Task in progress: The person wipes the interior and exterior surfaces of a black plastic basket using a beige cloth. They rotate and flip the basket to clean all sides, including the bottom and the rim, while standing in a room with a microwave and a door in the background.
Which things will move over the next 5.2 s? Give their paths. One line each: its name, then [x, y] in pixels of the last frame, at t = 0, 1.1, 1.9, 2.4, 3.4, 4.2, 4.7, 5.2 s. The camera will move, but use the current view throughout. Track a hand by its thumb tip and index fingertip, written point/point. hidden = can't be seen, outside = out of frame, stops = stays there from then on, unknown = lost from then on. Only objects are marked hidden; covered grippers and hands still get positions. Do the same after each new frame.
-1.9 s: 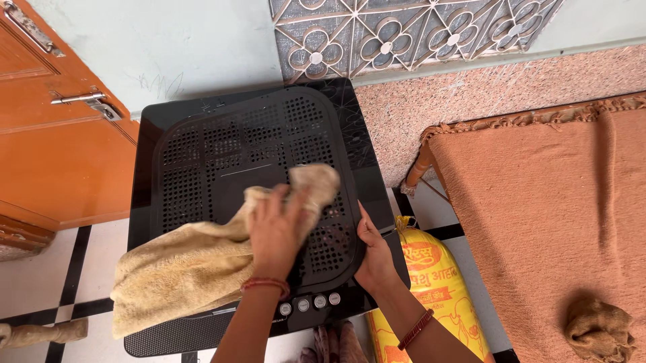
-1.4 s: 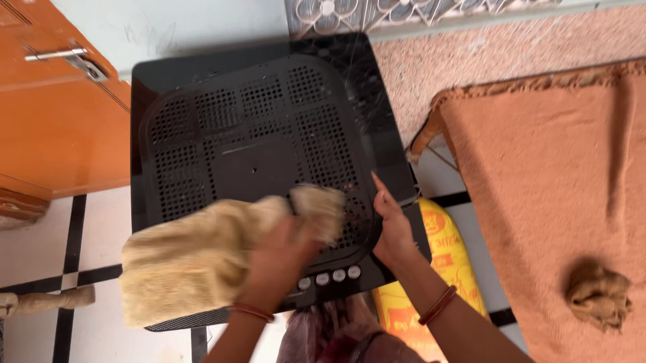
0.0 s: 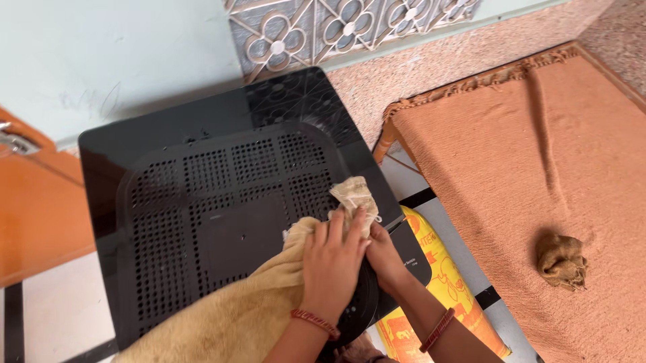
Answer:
black perforated plastic basket: [243, 237] [223, 238] [238, 250] [245, 253] [250, 257] [237, 269] [245, 265] [241, 256]
beige cloth: [268, 297] [239, 235] [254, 278] [226, 315] [290, 352] [327, 316] [291, 312] [315, 310]
left hand: [366, 240]/[360, 209] [303, 188]/[287, 167] [316, 233]/[306, 202] [249, 265]/[224, 240] [244, 331]/[222, 323] [327, 258]/[327, 216] [277, 303]/[263, 274] [364, 290]/[349, 266]
right hand: [356, 235]/[347, 218] [348, 236]/[343, 217] [350, 237]/[344, 221] [357, 232]/[349, 216] [358, 216]/[343, 203] [348, 224]/[339, 205] stops

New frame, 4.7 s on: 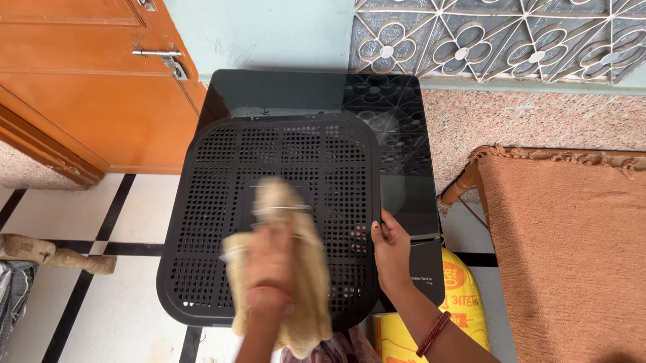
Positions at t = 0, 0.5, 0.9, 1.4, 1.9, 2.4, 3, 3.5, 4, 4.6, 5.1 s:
beige cloth: [288, 267] [308, 280] [214, 318] [214, 231] [231, 249] [274, 263] [289, 219] [285, 217] [290, 227] [283, 275] [174, 273]
left hand: [282, 254]/[282, 226] [358, 289]/[354, 260] [170, 293]/[152, 280] [178, 185]/[162, 179] [325, 269]/[315, 214] [359, 264]/[363, 223] [373, 224]/[367, 183] [373, 218]/[369, 187] [383, 243]/[377, 211] [368, 315]/[371, 274] [206, 325]/[195, 282]
right hand: [373, 224]/[370, 206] [374, 220]/[373, 204] [373, 221]/[369, 203] [372, 221]/[370, 203] [374, 225]/[375, 208] [374, 233]/[380, 212] [378, 239]/[380, 226] [377, 238]/[382, 227] [383, 242]/[375, 232] [374, 228]/[378, 221] [376, 211]/[372, 203]

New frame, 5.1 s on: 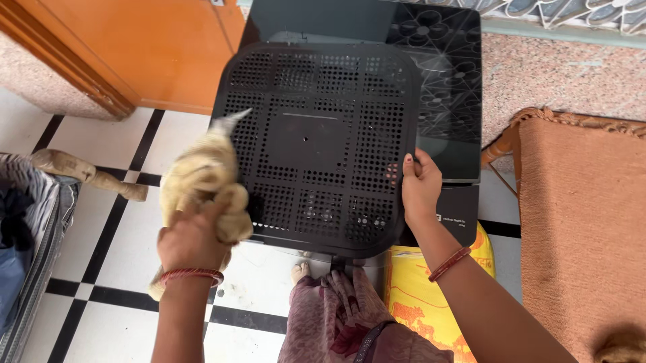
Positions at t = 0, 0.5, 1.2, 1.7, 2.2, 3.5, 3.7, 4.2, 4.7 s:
black perforated plastic basket: [306, 139] [298, 147] [299, 152] [298, 160] [301, 157] [305, 158] [304, 160] [303, 162] [299, 157]
beige cloth: [204, 192] [242, 227] [230, 145] [238, 145] [258, 161] [257, 132] [245, 121] [228, 148] [173, 230]
left hand: [233, 243]/[223, 204] [257, 214]/[257, 181] [286, 143]/[263, 98] [303, 155]/[298, 109] [329, 186]/[334, 146] [318, 120]/[306, 90] [269, 113]/[242, 90] [243, 152]/[221, 127] [188, 228]/[150, 203]
right hand: [408, 155]/[404, 148] [372, 162]/[399, 161] [367, 168]/[401, 166] [369, 172]/[405, 169] [373, 171]/[406, 163] [374, 174]/[408, 169] [374, 173]/[406, 170] [374, 172]/[406, 167] [376, 165]/[406, 160]

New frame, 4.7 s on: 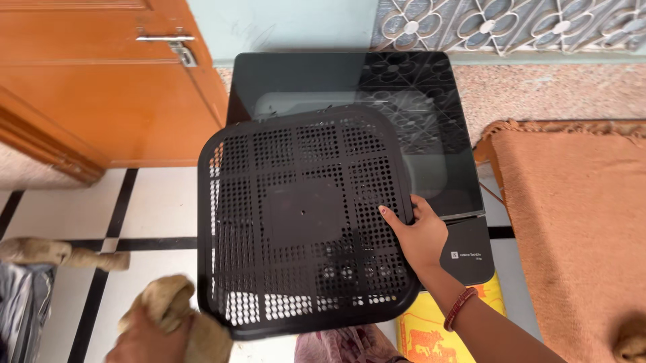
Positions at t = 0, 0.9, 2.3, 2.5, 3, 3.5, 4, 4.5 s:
beige cloth: [177, 318] [272, 279] [331, 290] [313, 259] [319, 249] [322, 235] [323, 234] [301, 249]
left hand: [194, 311]/[146, 292] [297, 266]/[253, 267] [406, 250]/[398, 212] [357, 206]/[336, 176] [375, 199]/[356, 172] [388, 188]/[377, 162] [400, 187]/[378, 163] [322, 201]/[294, 179]
right hand: [383, 209]/[409, 198] [404, 206]/[412, 200] [421, 203]/[417, 195] [417, 203]/[414, 194] [414, 203]/[413, 195] [399, 210]/[410, 200] stops

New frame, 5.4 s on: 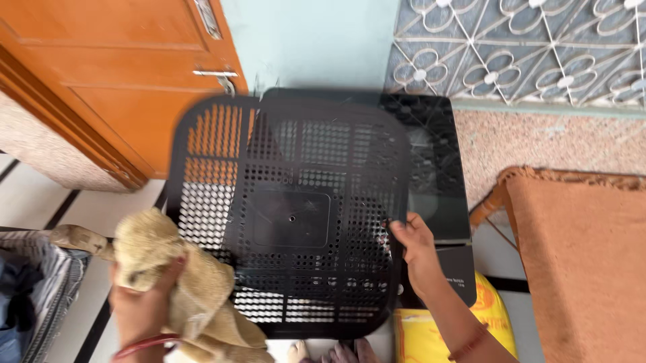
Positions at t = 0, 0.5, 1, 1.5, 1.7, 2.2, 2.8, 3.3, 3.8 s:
black perforated plastic basket: [291, 218] [206, 241] outside outside outside outside outside outside outside
beige cloth: [187, 282] outside outside outside outside outside outside outside outside
left hand: [180, 261]/[144, 245] outside outside outside outside outside outside outside outside
right hand: [395, 220]/[393, 215] [421, 234]/[398, 224] [257, 358]/[243, 298] outside outside/[113, 361] outside outside outside outside

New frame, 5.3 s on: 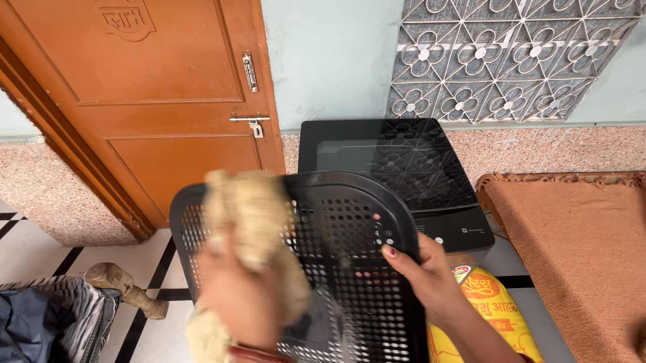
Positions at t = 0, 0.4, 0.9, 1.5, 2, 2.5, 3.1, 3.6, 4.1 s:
black perforated plastic basket: [303, 297] [324, 300] [320, 290] [317, 318] [320, 311] [330, 312] [329, 300] [336, 283] [333, 227]
beige cloth: [252, 247] [253, 250] [211, 267] [311, 252] [283, 245] [297, 251] [342, 261] [250, 250] [279, 252]
left hand: [270, 253]/[228, 218] [251, 254]/[220, 218] [208, 251]/[190, 227] [317, 265]/[310, 213] [300, 262]/[261, 211] [313, 265]/[272, 215] [342, 278]/[310, 224] [265, 240]/[231, 237] [290, 251]/[255, 229]
right hand: [386, 249]/[378, 241] [427, 249]/[416, 243] [438, 251]/[444, 213] [351, 263]/[345, 222] [367, 274]/[361, 237] [378, 281]/[371, 241] [395, 279]/[388, 240] [436, 256]/[428, 223] [449, 211]/[439, 194]

